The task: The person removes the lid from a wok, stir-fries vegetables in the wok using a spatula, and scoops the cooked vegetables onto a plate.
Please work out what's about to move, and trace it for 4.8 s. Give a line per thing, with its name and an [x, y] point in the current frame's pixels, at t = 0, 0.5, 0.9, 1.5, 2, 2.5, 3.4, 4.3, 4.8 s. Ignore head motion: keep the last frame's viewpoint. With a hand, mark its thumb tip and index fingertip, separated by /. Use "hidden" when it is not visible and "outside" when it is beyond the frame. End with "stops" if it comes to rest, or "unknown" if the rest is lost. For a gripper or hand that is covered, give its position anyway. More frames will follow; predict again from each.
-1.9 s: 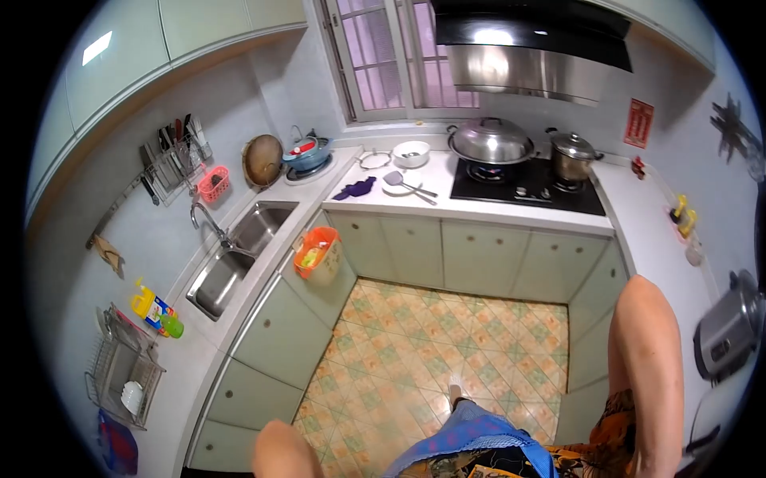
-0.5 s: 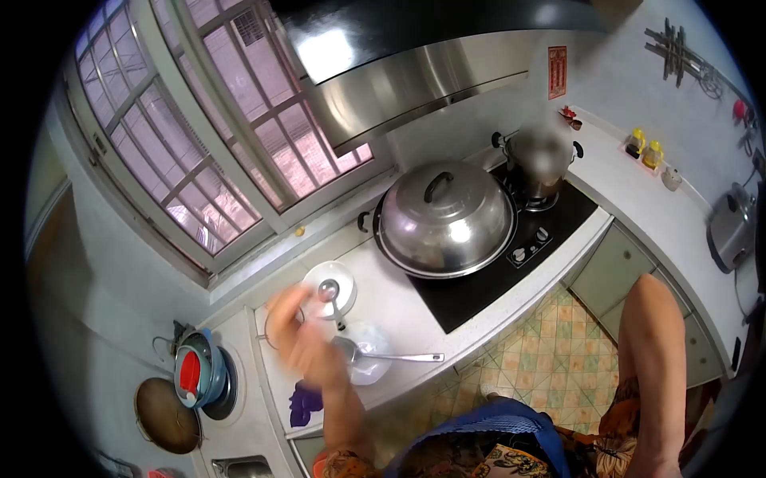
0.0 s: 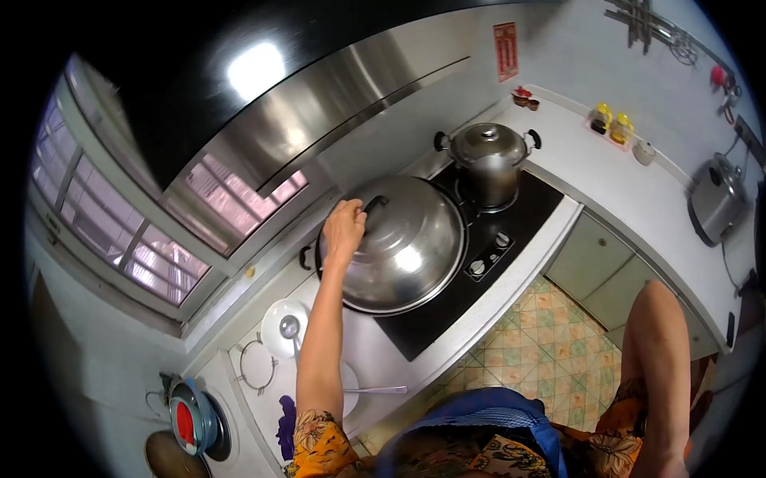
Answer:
domed steel wok lid: [393, 241] [394, 241] [391, 242] [392, 241] [392, 241] [388, 238] outside hidden hidden
metal spatula: [365, 390] [365, 390] [365, 390] [365, 390] [365, 390] [365, 390] [365, 390] [365, 390] [344, 392]

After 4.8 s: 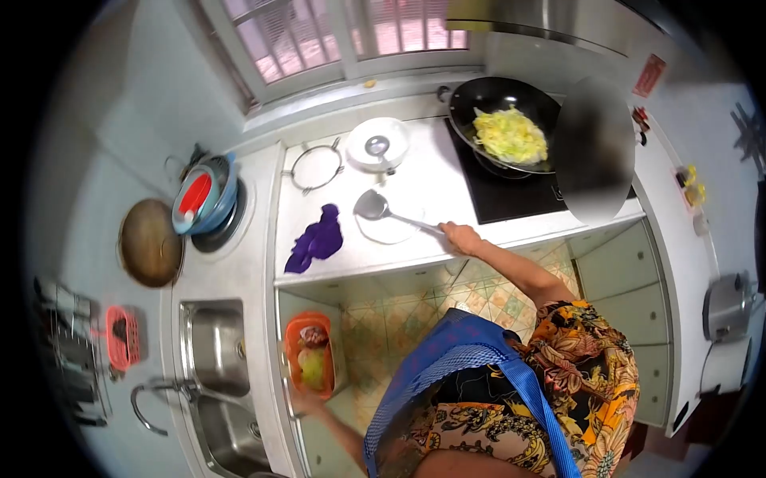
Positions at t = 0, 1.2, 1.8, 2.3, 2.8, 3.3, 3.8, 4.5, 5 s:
metal spatula: [405, 219] [544, 127] [570, 136] [537, 132] [545, 106] [523, 121] [523, 113] [523, 137] [537, 128]
pile of chopped cabbage: [511, 135] [506, 121] [503, 119] [500, 123] [503, 114] [501, 133] [507, 124] stops
left hand: [299, 384]/[286, 383] [370, 236]/[384, 235] [372, 229]/[391, 230] [367, 232]/[385, 236] [368, 238]/[385, 234] [369, 240]/[390, 234] [371, 235]/[390, 232] [378, 230]/[396, 230] [377, 231]/[393, 232]
right hand: [450, 237]/[444, 229] [564, 142]/[563, 136] [602, 139]/[605, 139] [552, 143]/[554, 142] [576, 115]/[574, 114] [551, 133]/[549, 128] [562, 122]/[550, 115] [549, 167]/[543, 155] [568, 153]/[559, 142]

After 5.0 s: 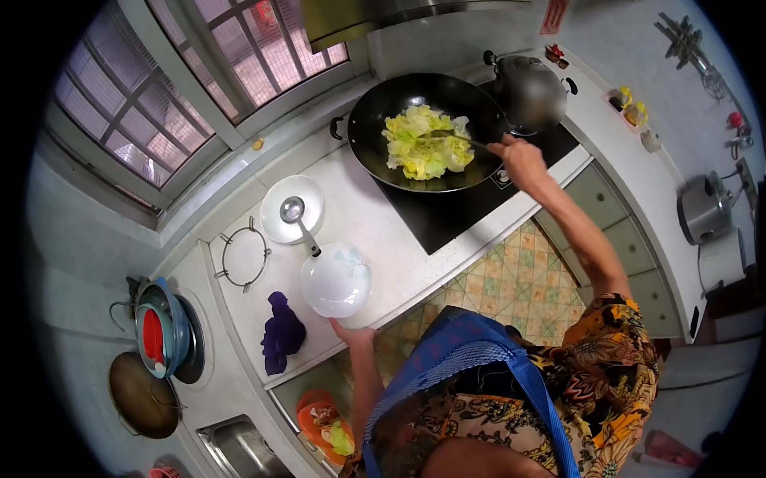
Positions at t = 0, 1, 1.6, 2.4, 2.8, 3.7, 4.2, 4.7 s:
metal spatula: [462, 139] [491, 152] [496, 157] [443, 157] [450, 130] [495, 138] [500, 143] [491, 153]
right hand: [509, 156]/[493, 145] [542, 176]/[523, 162] [541, 173]/[523, 164] [499, 180]/[480, 164] [511, 183]/[492, 161] [527, 167]/[524, 164] [533, 168]/[529, 169] [520, 166]/[515, 172]

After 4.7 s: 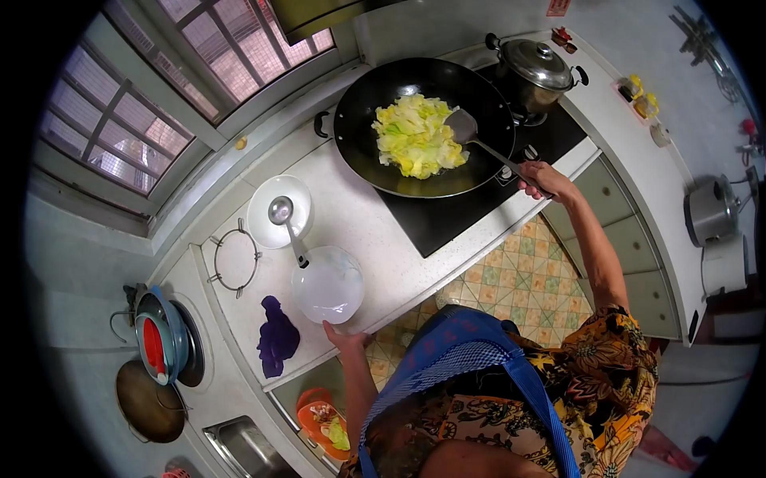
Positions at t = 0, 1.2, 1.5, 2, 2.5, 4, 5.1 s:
metal spatula: [493, 153] [468, 174] [478, 160] [499, 149] [499, 148] [378, 274] [358, 291]
right hand: [525, 169]/[518, 175] [524, 193]/[508, 198] [527, 188]/[515, 186] [540, 162]/[529, 160] [541, 164]/[529, 162] [464, 277]/[448, 268] [442, 328]/[420, 300]

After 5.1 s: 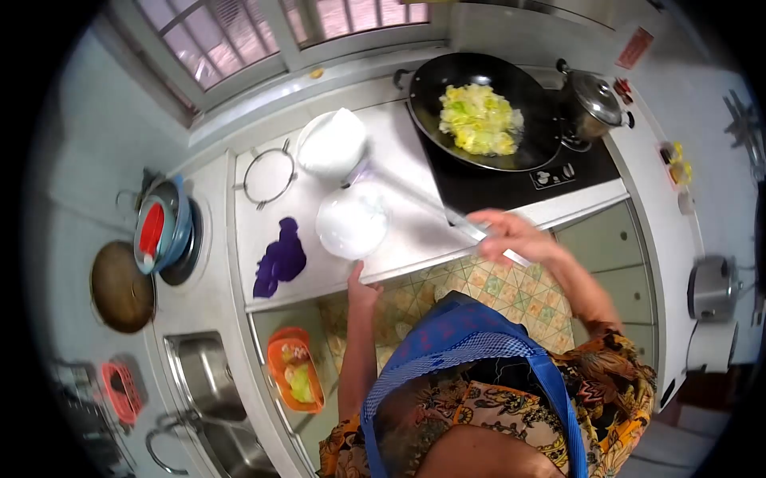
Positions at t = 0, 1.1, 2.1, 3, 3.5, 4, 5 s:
metal spatula: [413, 191] [531, 125] [533, 103] [504, 109] [503, 111] [536, 119] [495, 110]
left hand: [358, 263]/[362, 265] [355, 251]/[365, 254] [355, 249]/[365, 250] [355, 249]/[367, 255] stops
right hand: [481, 247]/[464, 221] [568, 140]/[555, 137] [568, 134]/[565, 120] [547, 139]/[539, 123] [545, 137]/[539, 124] [578, 148]/[570, 135] [537, 133]/[529, 122]

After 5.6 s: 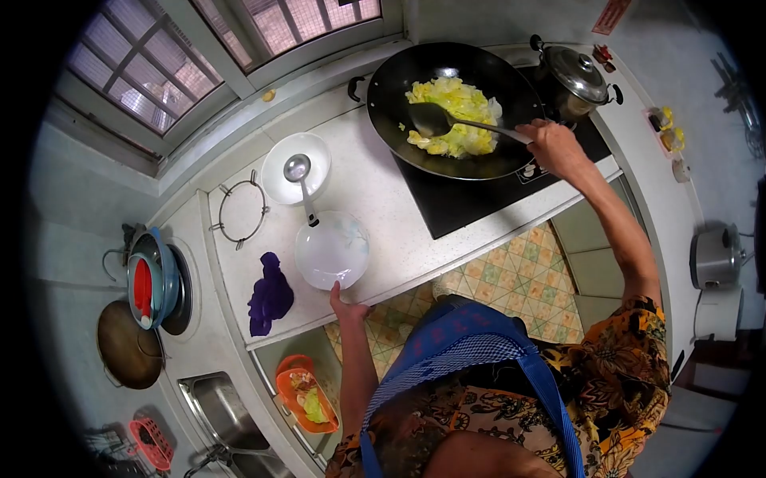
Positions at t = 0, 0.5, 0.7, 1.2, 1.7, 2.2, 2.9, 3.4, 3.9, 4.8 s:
metal spatula: [469, 123] [480, 137] [476, 125] [462, 103] [467, 111] [489, 104] [473, 112] [471, 115] [460, 105] [455, 100]
right hand: [536, 146]/[520, 125] [546, 148]/[536, 142] [537, 129]/[528, 124] [515, 100]/[501, 90] [529, 106]/[516, 102] [547, 91]/[531, 84] [529, 96]/[517, 94] [527, 100]/[517, 100] [516, 96]/[505, 95] [505, 110]/[498, 111]

